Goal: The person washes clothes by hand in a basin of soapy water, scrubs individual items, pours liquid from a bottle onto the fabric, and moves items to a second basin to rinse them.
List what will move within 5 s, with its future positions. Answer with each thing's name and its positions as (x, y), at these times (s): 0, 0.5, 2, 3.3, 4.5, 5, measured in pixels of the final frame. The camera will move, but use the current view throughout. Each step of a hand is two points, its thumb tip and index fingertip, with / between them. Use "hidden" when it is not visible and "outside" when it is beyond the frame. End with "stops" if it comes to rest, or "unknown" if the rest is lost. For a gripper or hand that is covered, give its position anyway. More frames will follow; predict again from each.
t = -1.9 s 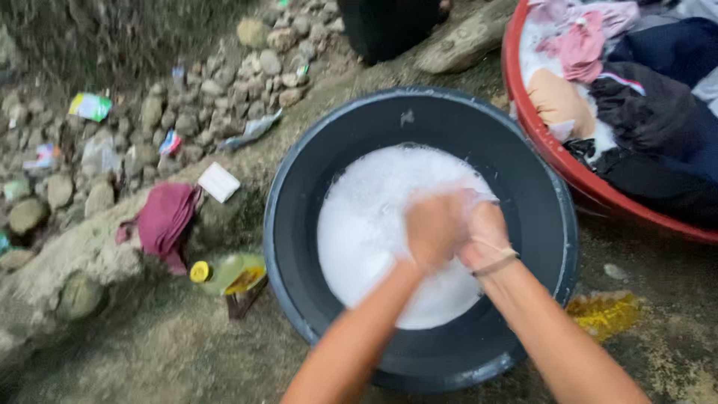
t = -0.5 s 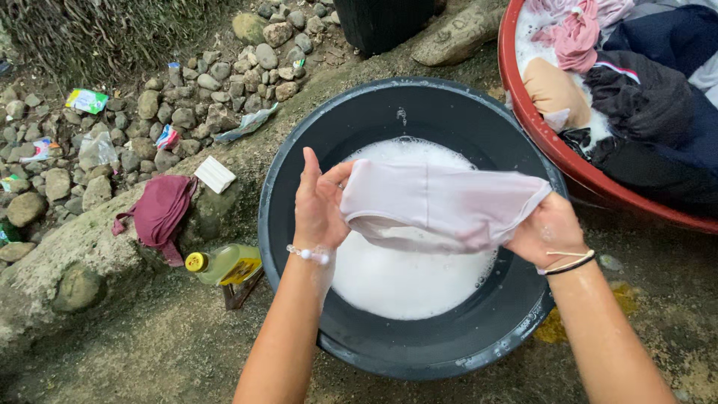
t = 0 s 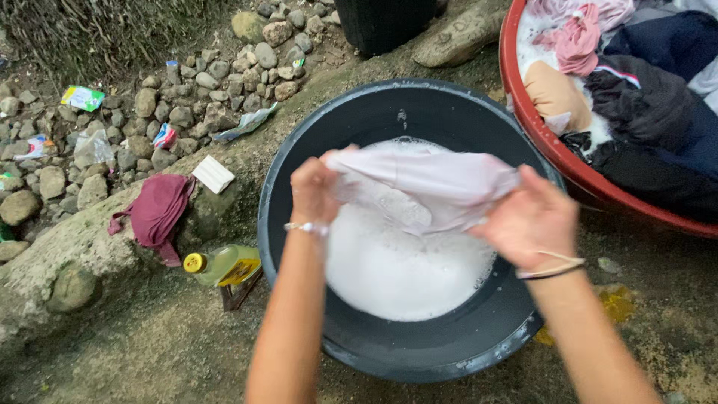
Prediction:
pale pink underwear: (422, 189) (439, 216) (428, 226) (396, 207) hidden (400, 203)
left hand: (383, 184)/(380, 190) (437, 159)/(430, 173) (422, 202)/(413, 216) (372, 158)/(374, 158) (403, 221)/(406, 190) (408, 189)/(412, 194)
right hand: (526, 173)/(481, 156) (448, 196)/(435, 195) (458, 235)/(457, 216) (600, 104)/(590, 69) (596, 102)/(581, 73) (459, 223)/(444, 217)

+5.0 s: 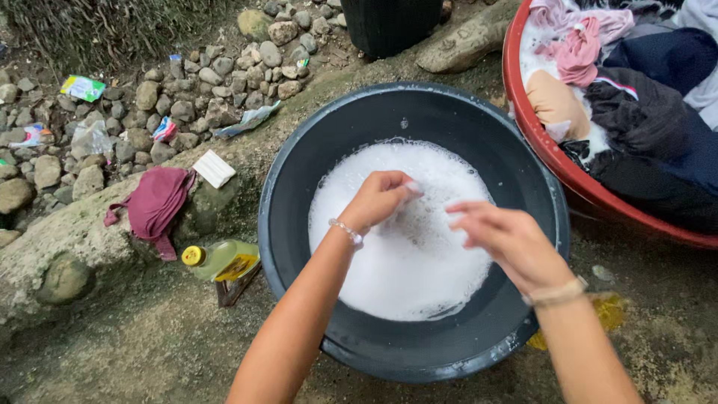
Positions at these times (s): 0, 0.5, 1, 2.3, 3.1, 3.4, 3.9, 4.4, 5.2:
pale pink underwear: (406, 204) (418, 202) (423, 233) (474, 207) (442, 225) (484, 213) (487, 208) (474, 202) (428, 185)
left hand: (415, 191)/(418, 195) (359, 139)/(369, 158) (425, 167)/(409, 180) (394, 175)/(403, 187) (470, 184)/(461, 206) (428, 215)/(425, 212) (452, 207)/(452, 204) (443, 207)/(437, 207) (390, 112)/(398, 130)
right hand: (466, 226)/(451, 219) (456, 179)/(440, 181) (427, 220)/(422, 213) (557, 176)/(572, 195) (449, 220)/(445, 209) (529, 167)/(533, 192) (520, 168)/(504, 186) (525, 166)/(505, 183) (503, 169)/(478, 146)

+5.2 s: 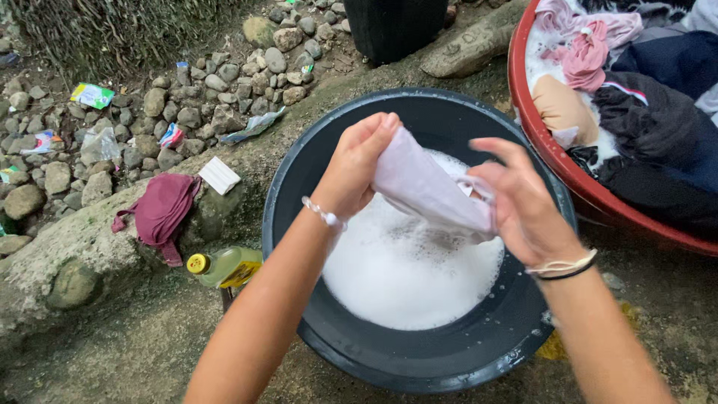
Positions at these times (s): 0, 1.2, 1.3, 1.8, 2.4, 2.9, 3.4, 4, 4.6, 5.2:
pale pink underwear: (430, 191) (443, 234) (442, 236) (447, 232) (419, 235) (364, 225) (369, 220) (368, 217) (390, 199) (390, 199)
clear bottle with yellow cap: (229, 267) (229, 267) (229, 267) (229, 267) (229, 267) (240, 267) (286, 193) (297, 173) (296, 181) (314, 168)
left hand: (391, 118)/(399, 136) (463, 162)/(445, 197) (438, 156)/(442, 171) (398, 169)/(452, 214) (333, 205)/(317, 194) (260, 265)/(238, 254) (270, 195)/(268, 171) (286, 170)/(287, 154) (307, 212)/(298, 184) (302, 197)/(300, 170)
right hand: (503, 175)/(478, 152) (475, 220)/(449, 204) (478, 219)/(451, 203) (467, 231)/(463, 198) (438, 209)/(421, 205) (382, 192)/(354, 196) (421, 171)/(361, 185) (430, 165)/(363, 177) (451, 162)/(393, 154) (458, 160)/(397, 151)

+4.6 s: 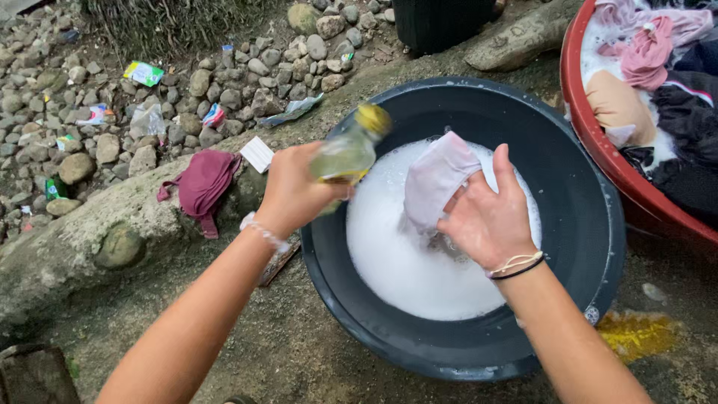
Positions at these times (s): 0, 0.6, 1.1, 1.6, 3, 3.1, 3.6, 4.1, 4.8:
pale pink underwear: (438, 182) (438, 182) (445, 184) (445, 187) (427, 195) (427, 198) (423, 214) (413, 213) (422, 224)
clear bottle with yellow cap: (342, 159) (361, 148) (363, 164) (367, 167) (256, 194) (241, 212) (278, 227) (279, 229) (273, 235)
left hand: (353, 190)/(346, 162) (348, 175)/(348, 148) (348, 169)/(352, 161) (356, 175)/(363, 163) (271, 223)/(269, 188) (265, 231)/(261, 202) (295, 241)/(284, 220) (294, 247)/(279, 213) (134, 212)/(153, 184)
right hand: (508, 146)/(444, 137) (516, 144)/(449, 134) (520, 141)/(456, 130) (517, 142)/(456, 131) (441, 163)/(421, 169) (428, 171)/(417, 175) (412, 194)/(417, 197) (406, 215)/(406, 203) (412, 206)/(419, 228)

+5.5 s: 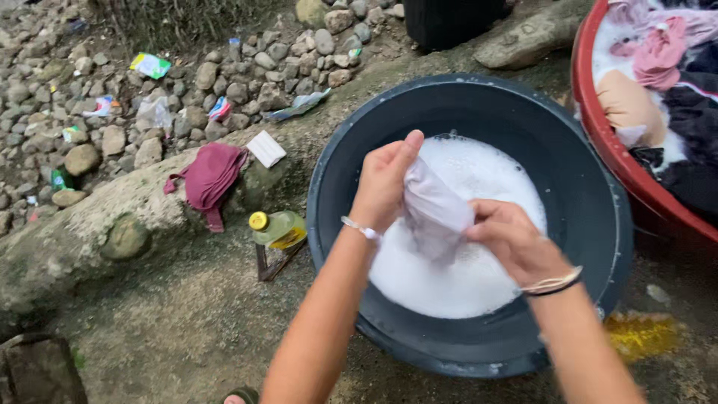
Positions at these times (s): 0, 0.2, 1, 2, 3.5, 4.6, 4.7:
pale pink underwear: (435, 211) (442, 246) (484, 157) (474, 203) (501, 199) (213, 157) (209, 170)
left hand: (415, 141)/(417, 165) (490, 195)/(486, 203) (484, 98)/(483, 117) (487, 203)/(482, 190) (519, 196)/(514, 178) (234, 177)/(209, 134) (210, 157)/(194, 134)
right hand: (475, 232)/(457, 222) (509, 219)/(490, 224) (505, 173)/(469, 180) (489, 211)/(459, 197) (532, 168)/(489, 157) (333, 142)/(328, 153) (353, 146)/(348, 157)

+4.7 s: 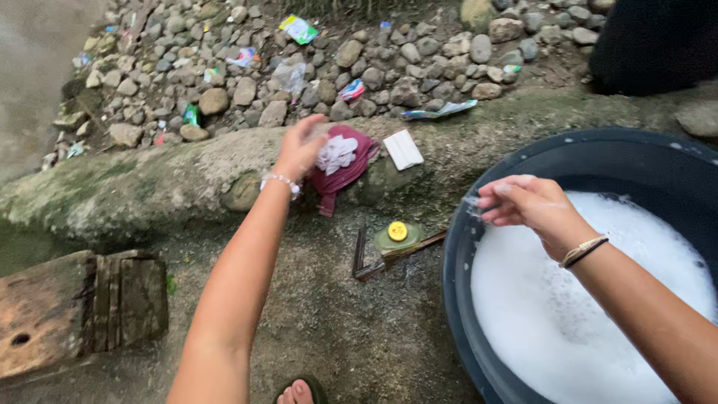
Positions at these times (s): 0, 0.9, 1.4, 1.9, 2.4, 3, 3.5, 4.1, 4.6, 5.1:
dark gray plastic basin: (608, 281) (608, 281) (608, 281) (608, 281) (608, 281) (608, 281) (607, 336) (644, 298) (648, 269) (678, 214)
small green and white soap bar: hidden hidden hidden hidden hidden (519, 198) (513, 199) outside hidden hidden
left hand: (333, 144)/(324, 117) (582, 327)/(586, 306) (562, 344)/(562, 328) (611, 305)/(605, 275) (498, 263)/(492, 254) (501, 218)/(490, 193) (504, 221)/(484, 200) (714, 167)/(696, 136) outside outside
right hand: (499, 185)/(485, 193) (600, 292)/(617, 262) (625, 313)/(622, 297) (494, 348)/(486, 325) (577, 303)/(581, 288) (545, 328)/(533, 322) (665, 387)/(672, 359) (678, 398)/(679, 399) (609, 357)/(610, 357) (562, 328)/(568, 297)

